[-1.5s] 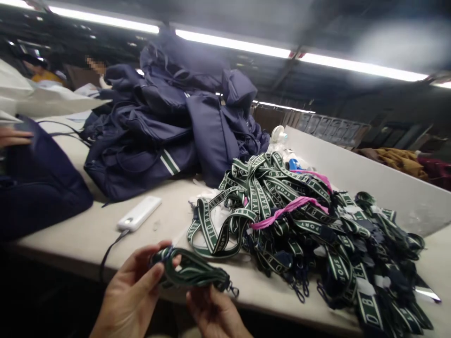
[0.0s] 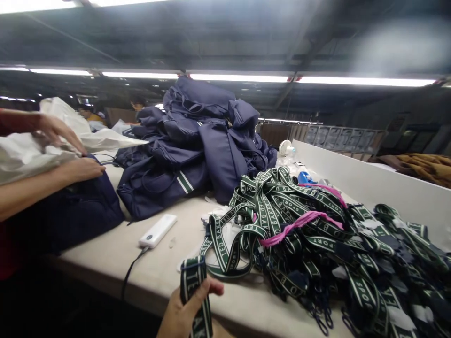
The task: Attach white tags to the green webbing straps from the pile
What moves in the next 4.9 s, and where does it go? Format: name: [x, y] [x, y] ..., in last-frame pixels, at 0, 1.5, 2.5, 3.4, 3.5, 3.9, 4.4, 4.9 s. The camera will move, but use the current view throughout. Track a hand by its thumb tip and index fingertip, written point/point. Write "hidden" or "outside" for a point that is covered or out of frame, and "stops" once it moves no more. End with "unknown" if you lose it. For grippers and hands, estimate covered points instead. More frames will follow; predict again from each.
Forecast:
green lettered webbing strap: hidden outside [197, 291] outside outside outside outside outside
small white tag: hidden [180, 267] hidden hidden hidden hidden outside outside
right hand: [183, 328]/[186, 324] [190, 266]/[189, 260] [186, 307]/[193, 297] [195, 328]/[205, 337] [200, 332]/outside [198, 334]/outside outside outside

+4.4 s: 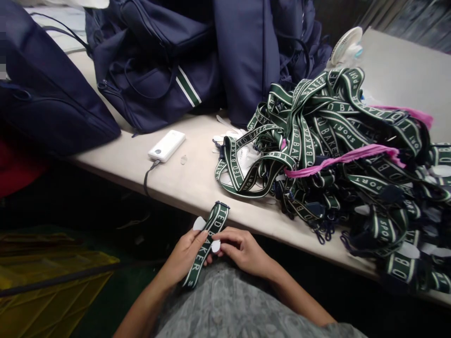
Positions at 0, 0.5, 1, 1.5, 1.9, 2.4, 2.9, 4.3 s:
green lettered webbing strap: [206, 242] [210, 268] [211, 265] [214, 265] [215, 266] [215, 265] [219, 262] [209, 269]
small white tag: [216, 246] [222, 240] [224, 238] [226, 241] [225, 240] [221, 240] [221, 242] hidden
left hand: [211, 230]/[213, 239] [228, 250]/[233, 257] [228, 243]/[225, 237] [223, 240]/[227, 242] [226, 241]/[232, 240] [221, 237]/[223, 245] [214, 250]/[225, 244] [220, 234]/[215, 244]
right hand: [219, 245]/[210, 243] [222, 260]/[218, 258] [222, 246]/[218, 244] [223, 246]/[224, 247] [223, 248]/[224, 253] [220, 243]/[225, 249] [217, 244]/[224, 240] [217, 247]/[209, 249]

